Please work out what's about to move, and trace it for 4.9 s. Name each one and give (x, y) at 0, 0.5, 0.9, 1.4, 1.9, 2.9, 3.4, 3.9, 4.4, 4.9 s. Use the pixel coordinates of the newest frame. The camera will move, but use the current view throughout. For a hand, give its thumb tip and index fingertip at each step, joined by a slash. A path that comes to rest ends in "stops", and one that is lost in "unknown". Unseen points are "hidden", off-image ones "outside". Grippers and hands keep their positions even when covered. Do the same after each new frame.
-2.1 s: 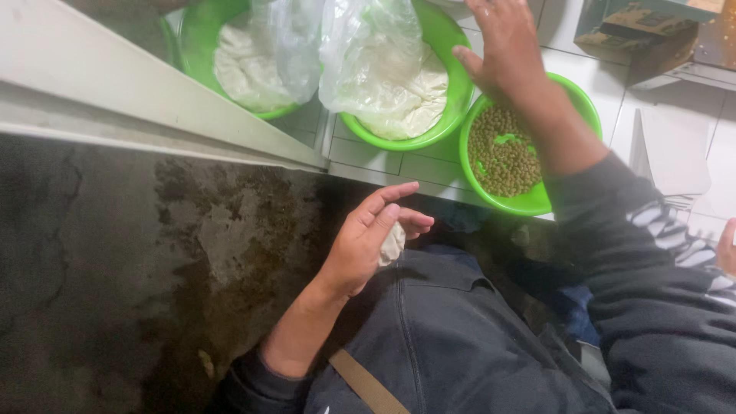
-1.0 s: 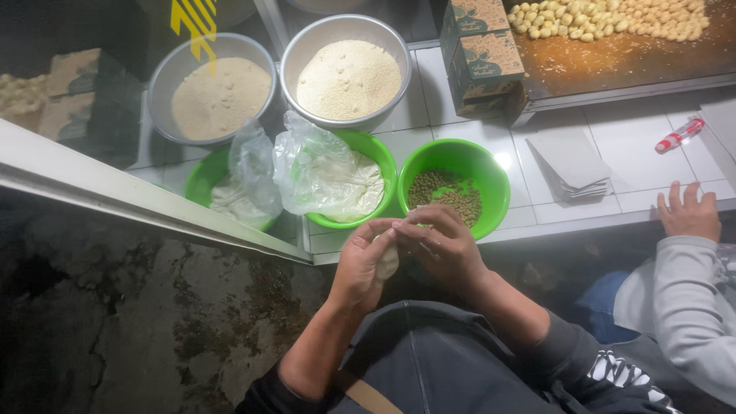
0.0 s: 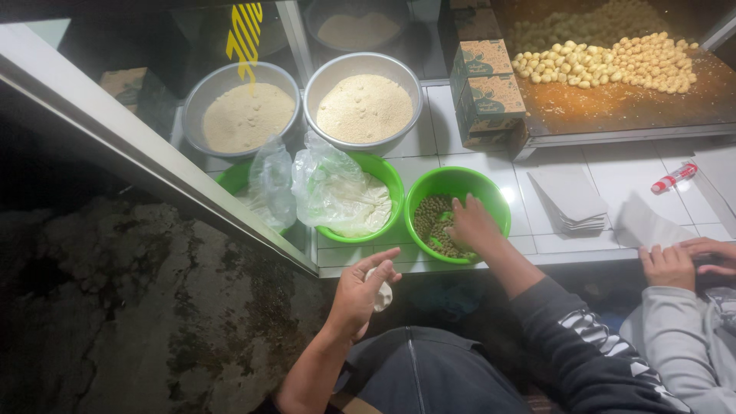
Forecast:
lump of white dough: (381, 294) (374, 288) (379, 288) (384, 282) (390, 287) (377, 272) (371, 265) (381, 276) (380, 283) (381, 285)
left hand: (391, 263)/(399, 251) (386, 265)/(391, 254) (387, 259)/(394, 248) (388, 251)/(397, 243) (393, 250)/(410, 244) (383, 247)/(397, 240) (365, 241)/(388, 238) (387, 250)/(391, 242) (385, 250)/(399, 244) (389, 255)/(398, 245)
right hand: (442, 227)/(453, 193) (465, 224)/(461, 224) (418, 236)/(414, 227) (399, 258)/(401, 244) (402, 259)/(402, 247) (391, 259)/(373, 258) (395, 249)/(385, 238) (397, 257)/(395, 242) (413, 250)/(406, 237) (457, 201)/(454, 195)

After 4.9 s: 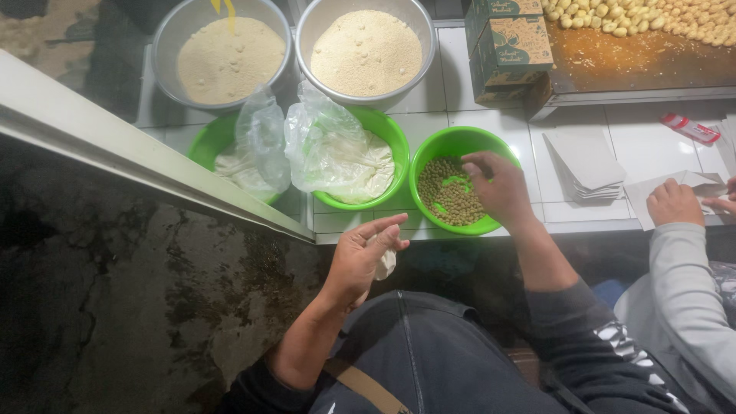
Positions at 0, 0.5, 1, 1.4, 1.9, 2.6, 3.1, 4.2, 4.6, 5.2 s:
lump of white dough: (384, 262) (382, 258) (386, 259) (390, 265) (393, 270) (395, 269) (365, 233) (382, 258) stops
left hand: (394, 231)/(403, 219) (396, 235)/(402, 223) (396, 230)/(404, 215) (395, 230)/(403, 221) (396, 229)/(414, 221) (402, 234)/(421, 225) (372, 221)/(371, 204) (389, 223)/(390, 227) (395, 232)/(405, 222) (386, 225)/(396, 215)
right hand: (469, 168)/(465, 160) (459, 204)/(462, 197) (413, 226)/(408, 215) (406, 238)/(409, 223) (405, 242)/(408, 227) (428, 205)/(440, 173) (389, 245)/(382, 225) (419, 225)/(406, 212) (406, 234)/(407, 222) (458, 173)/(457, 166)

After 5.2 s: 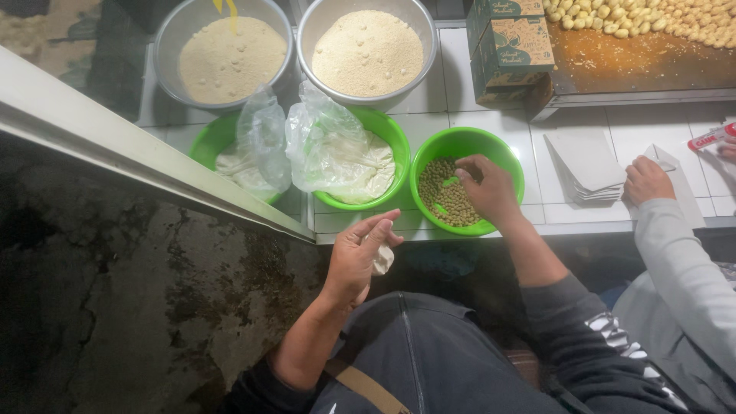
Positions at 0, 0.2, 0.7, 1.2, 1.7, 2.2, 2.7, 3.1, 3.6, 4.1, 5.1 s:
lump of white dough: (382, 259) (384, 259) (386, 257) (391, 259) (393, 258) (390, 262) (387, 265) (378, 254) (365, 239) (382, 242) (379, 252)
left hand: (386, 226)/(396, 216) (398, 235)/(405, 225) (389, 224)/(394, 205) (397, 230)/(406, 218) (395, 223)/(400, 217) (390, 226)/(409, 215) (394, 231)/(416, 221) (375, 226)/(393, 215) (358, 209)/(384, 205) (390, 218)/(394, 213) (390, 227)/(399, 215)
right hand: (459, 174)/(457, 167) (461, 192)/(464, 185) (451, 198)/(453, 191) (404, 237)/(404, 228) (406, 235)/(408, 217) (402, 237)/(404, 220) (411, 222)/(409, 207) (393, 228)/(370, 216) (404, 217)/(394, 205) (401, 228)/(393, 215) (447, 197)/(458, 166)

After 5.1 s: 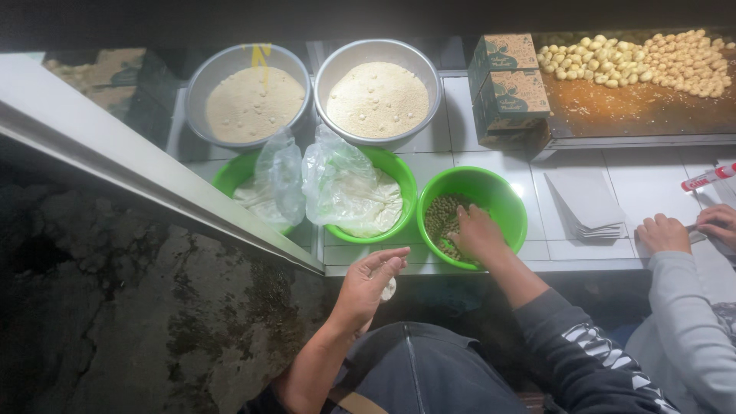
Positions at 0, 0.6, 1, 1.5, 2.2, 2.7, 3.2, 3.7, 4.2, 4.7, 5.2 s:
lump of white dough: (386, 287) (388, 285) (390, 291) (396, 293) (394, 296) (386, 282) (386, 264) (393, 288) (398, 299) stops
left hand: (397, 264)/(406, 252) (395, 259)/(400, 244) (400, 264)/(409, 253) (400, 260)/(405, 256) (398, 265)/(408, 250) (402, 271)/(417, 254) (373, 239)/(398, 236) (405, 259)/(408, 254) (405, 274)/(416, 263) (415, 282)/(423, 274) (404, 268)/(411, 254)
right hand: (452, 235)/(462, 206) (457, 225)/(461, 219) (409, 273)/(407, 261) (411, 272)/(415, 253) (412, 275)/(406, 257) (416, 231)/(399, 222) (411, 263)/(405, 247) (413, 269)/(412, 254) (424, 275)/(417, 259) (469, 237)/(472, 232) (449, 238)/(451, 229)

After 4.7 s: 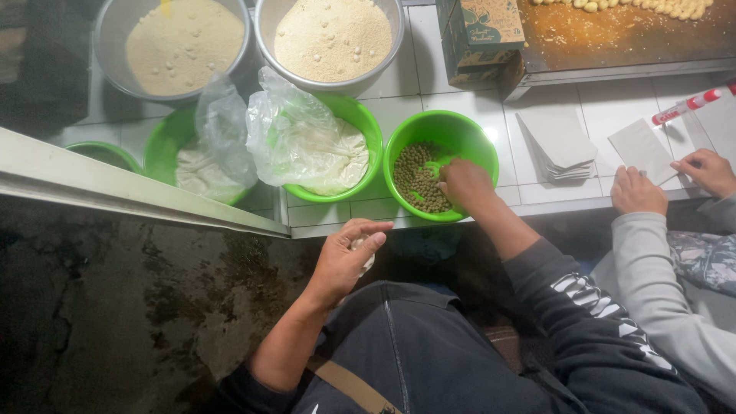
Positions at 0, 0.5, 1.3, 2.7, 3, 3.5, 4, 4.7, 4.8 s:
lump of white dough: (365, 254) (363, 255) (371, 262) (341, 240) (359, 227) (359, 250) stops
left hand: (381, 238)/(390, 229) (369, 224)/(376, 208) (374, 225)/(379, 221) (337, 226)/(354, 216) (341, 206)/(361, 202) (370, 222)/(376, 214) (368, 223)/(378, 215) (379, 233)/(388, 223) (380, 233)/(387, 221)
right hand: (440, 185)/(443, 179) (418, 187)/(421, 178) (383, 240)/(389, 216) (369, 241)/(350, 224) (377, 229)/(366, 211) (379, 230)/(375, 213) (397, 221)/(386, 208) (440, 187)/(439, 180) (440, 186)/(441, 181)

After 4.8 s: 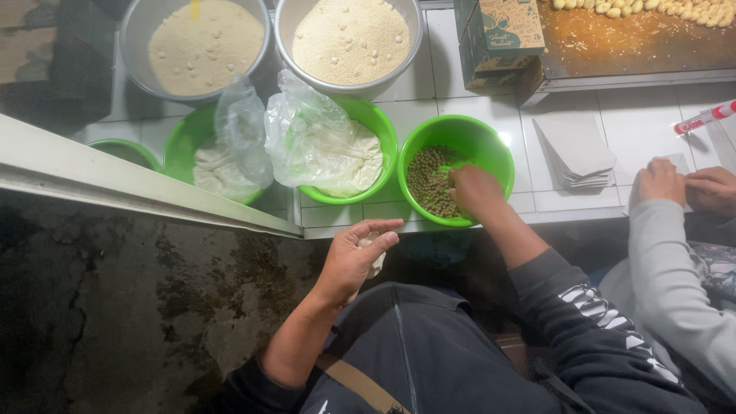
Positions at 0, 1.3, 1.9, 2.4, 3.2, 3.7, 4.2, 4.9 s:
lump of white dough: (374, 258) (397, 261) (440, 276) (415, 249) (389, 252) (388, 268) (375, 274) (372, 264)
left hand: (394, 238)/(402, 226) (399, 224)/(408, 216) (438, 239)/(450, 224) (433, 230)/(450, 219) (399, 218)/(408, 212) (404, 229)/(413, 226) (382, 244)/(393, 232) (379, 235)/(383, 214)
right hand: (453, 192)/(454, 186) (409, 235)/(411, 219) (448, 245)/(439, 227) (436, 180)/(408, 194) (410, 232)/(410, 216) (436, 229)/(424, 215) (450, 182)/(452, 178) (423, 194)/(424, 185)

